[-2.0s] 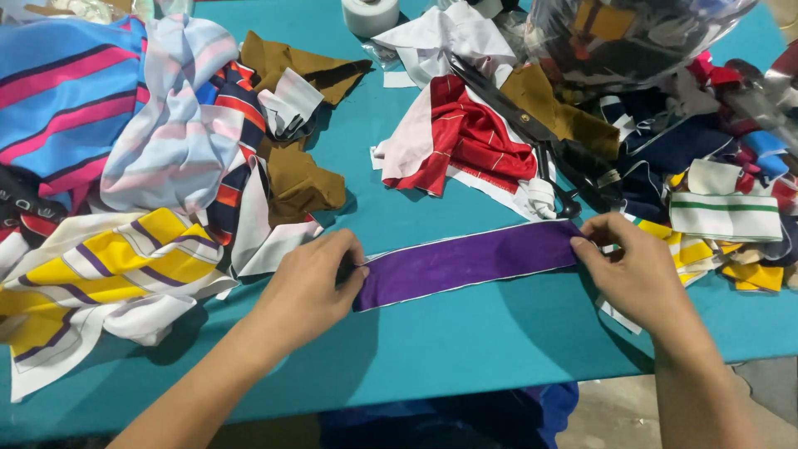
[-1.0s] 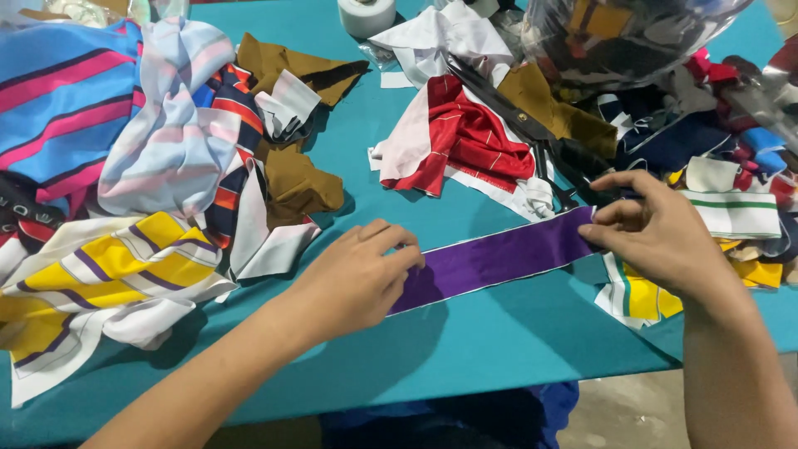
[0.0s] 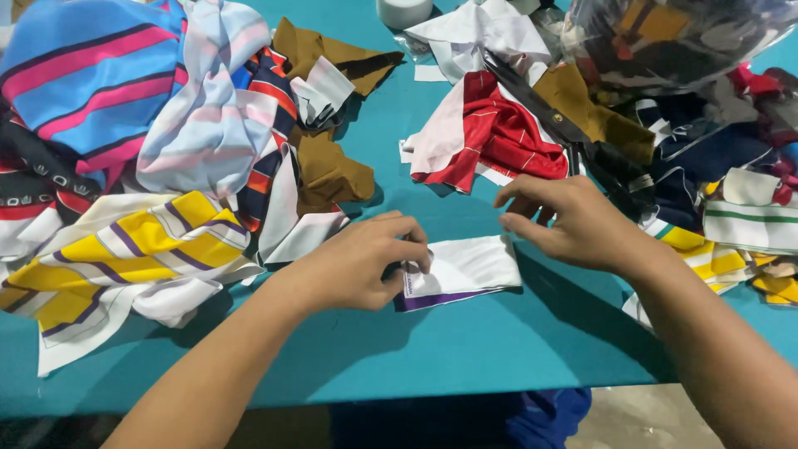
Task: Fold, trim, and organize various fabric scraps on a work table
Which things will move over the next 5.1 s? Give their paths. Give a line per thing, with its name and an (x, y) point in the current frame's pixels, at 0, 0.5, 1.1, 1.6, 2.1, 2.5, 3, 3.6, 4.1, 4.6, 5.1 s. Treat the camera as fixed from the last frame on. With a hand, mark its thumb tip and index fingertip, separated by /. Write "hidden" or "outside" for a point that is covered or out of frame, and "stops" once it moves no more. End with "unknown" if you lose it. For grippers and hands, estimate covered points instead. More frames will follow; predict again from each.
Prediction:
purple fabric strip with white backing: (461, 271) (462, 269) (459, 271) (455, 274) (464, 266) (475, 259) (439, 290) (453, 288) (457, 315) (458, 292) (447, 264)
left hand: (399, 271)/(424, 271) (407, 280)/(410, 282) (416, 287)/(430, 272) (420, 262)/(418, 251) (411, 267)/(428, 262) (444, 293)/(460, 289) (410, 239)/(423, 221) (439, 273)/(448, 257) (459, 306)/(452, 308) (448, 277)/(455, 243) (437, 252)/(438, 238)
right hand: (510, 217)/(494, 202) (507, 206)/(494, 191) (521, 223)/(511, 195) (498, 272)/(518, 287) (507, 241)/(499, 236) (504, 219)/(495, 208) (445, 267)/(434, 250) (458, 238)/(450, 165) (410, 262)/(392, 187) (483, 201)/(519, 224) (528, 208)/(485, 190)

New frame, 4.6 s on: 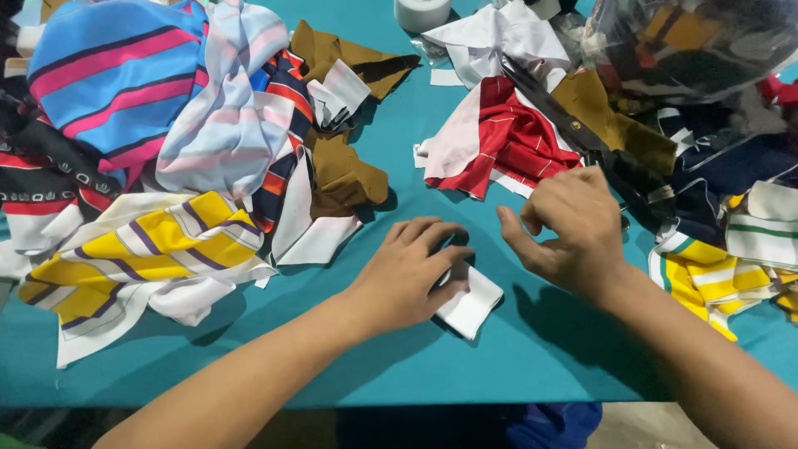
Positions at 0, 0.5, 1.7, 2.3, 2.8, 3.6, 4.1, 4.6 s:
purple fabric strip with white backing: (470, 301) (461, 272) (466, 247) (457, 252) (460, 249) (464, 250) (463, 253) (461, 242)
left hand: (461, 285)/(468, 251) (451, 260)/(452, 246) (453, 244)/(455, 236) (438, 245)/(445, 228) (447, 245)/(453, 228) (457, 254)/(457, 239) (460, 252)/(462, 249) (448, 244)/(454, 240)
right hand: (499, 211)/(535, 235) (545, 219)/(502, 199) (466, 250)/(461, 239) (474, 246)/(455, 238) (496, 254)/(455, 246) (465, 252)/(458, 236) (465, 257)/(456, 243) (468, 251)/(457, 232)

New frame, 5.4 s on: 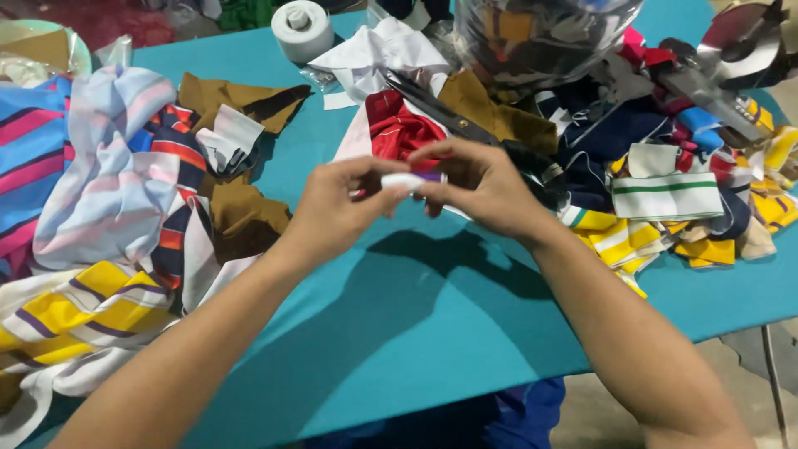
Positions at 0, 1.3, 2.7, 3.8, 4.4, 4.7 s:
navy fabric strip with white backing: hidden hidden (578, 159) (591, 168) (605, 157) (590, 165)
left hand: (406, 191)/(409, 166) (481, 165)/(487, 141) (538, 275)/(571, 260) (550, 195)/(529, 199) (574, 164)/(598, 137) (545, 190)/(560, 176)
right hand: (418, 192)/(412, 157) (679, 10)/(691, 22) (580, 210)/(587, 171) (630, 163)/(619, 136) (590, 188)/(608, 135) (614, 163)/(609, 151)

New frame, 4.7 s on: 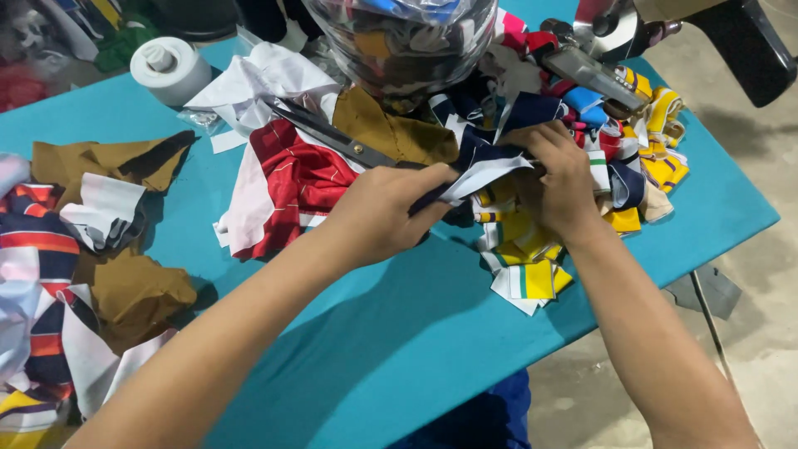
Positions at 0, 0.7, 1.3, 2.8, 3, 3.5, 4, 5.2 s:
navy fabric strip with white backing: (484, 168) (383, 183) (403, 182) (399, 184) (405, 180) (356, 195) (307, 199) (333, 186)
left hand: (445, 204)/(456, 187) (282, 206)/(288, 182) (407, 207)/(402, 206) (389, 200)/(386, 188) (355, 182)/(357, 167) (293, 251)/(304, 237) (388, 275)/(395, 234) (318, 242)/(364, 180)
right hand: (512, 158)/(505, 146) (496, 161)/(490, 151) (520, 143)/(547, 109) (444, 209)/(436, 175) (487, 167)/(485, 147) (497, 184)/(509, 146) (336, 306)/(315, 181) (387, 234)/(389, 159)

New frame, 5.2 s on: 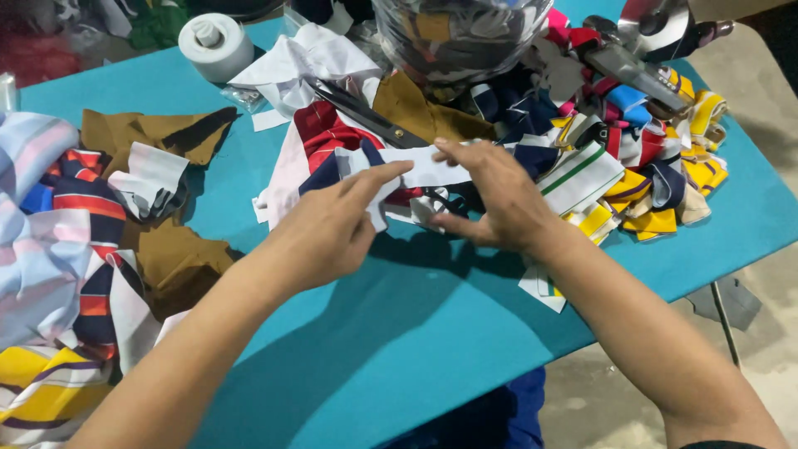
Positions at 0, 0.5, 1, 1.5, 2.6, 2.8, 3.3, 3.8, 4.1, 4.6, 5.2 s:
navy fabric strip with white backing: (387, 166) (370, 170) (448, 157) (431, 168) (349, 190) (277, 205) (271, 201) (277, 204) (271, 207) (336, 179) (313, 180)
red cloth with thin white stripes: (322, 137) (322, 137) (322, 137) (322, 137) (322, 137) (322, 137) (322, 137) (359, 194) (342, 192) (342, 192) (373, 204)
left hand: (364, 221)/(415, 162) (463, 192)/(473, 128) (455, 188)/(454, 137) (377, 191)/(378, 178) (321, 298)/(330, 303) (333, 302)/(339, 302) (283, 255)/(305, 240) (312, 265)/(321, 261) (339, 280)/(339, 279) (367, 250)/(360, 193) (312, 214)/(323, 225)
right hand: (427, 219)/(436, 145) (454, 173)/(451, 162) (559, 113)/(543, 108) (541, 130)/(571, 93) (363, 104)/(350, 103) (357, 163)/(314, 135) (397, 193)/(392, 189) (396, 189)/(377, 182) (360, 271)/(336, 216) (404, 171)/(384, 182) (378, 208)/(369, 166)

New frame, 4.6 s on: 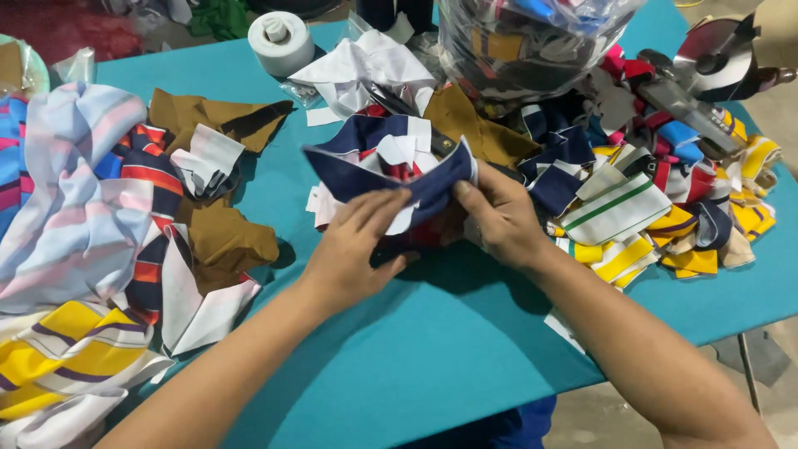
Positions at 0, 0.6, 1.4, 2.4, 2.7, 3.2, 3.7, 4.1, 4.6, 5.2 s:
navy fabric strip with white backing: (387, 181) (366, 179) (370, 182) (373, 181) (379, 174) (388, 141) (388, 146) (375, 209) (415, 181) (356, 230)
red cloth with thin white stripes: (426, 228) (416, 209) (419, 215) (434, 167) (441, 170) (433, 189) (436, 172) (416, 170) (463, 205) (417, 214)
left hand: (404, 253)/(408, 196) (360, 212)/(368, 224) (386, 212)/(365, 238) (358, 208)/(360, 174) (372, 216)/(379, 188) (401, 197)/(412, 180) (399, 232)/(401, 196) (392, 242)/(392, 238) (436, 260)/(432, 196) (349, 254)/(340, 248)
right hand: (455, 181)/(434, 189) (420, 214)/(417, 171) (414, 231)/(415, 204) (483, 166)/(459, 146) (490, 154)/(472, 132) (433, 205)/(432, 162) (485, 155)/(464, 139) (406, 251)/(383, 210) (478, 192)/(446, 167) (467, 198)/(470, 149)

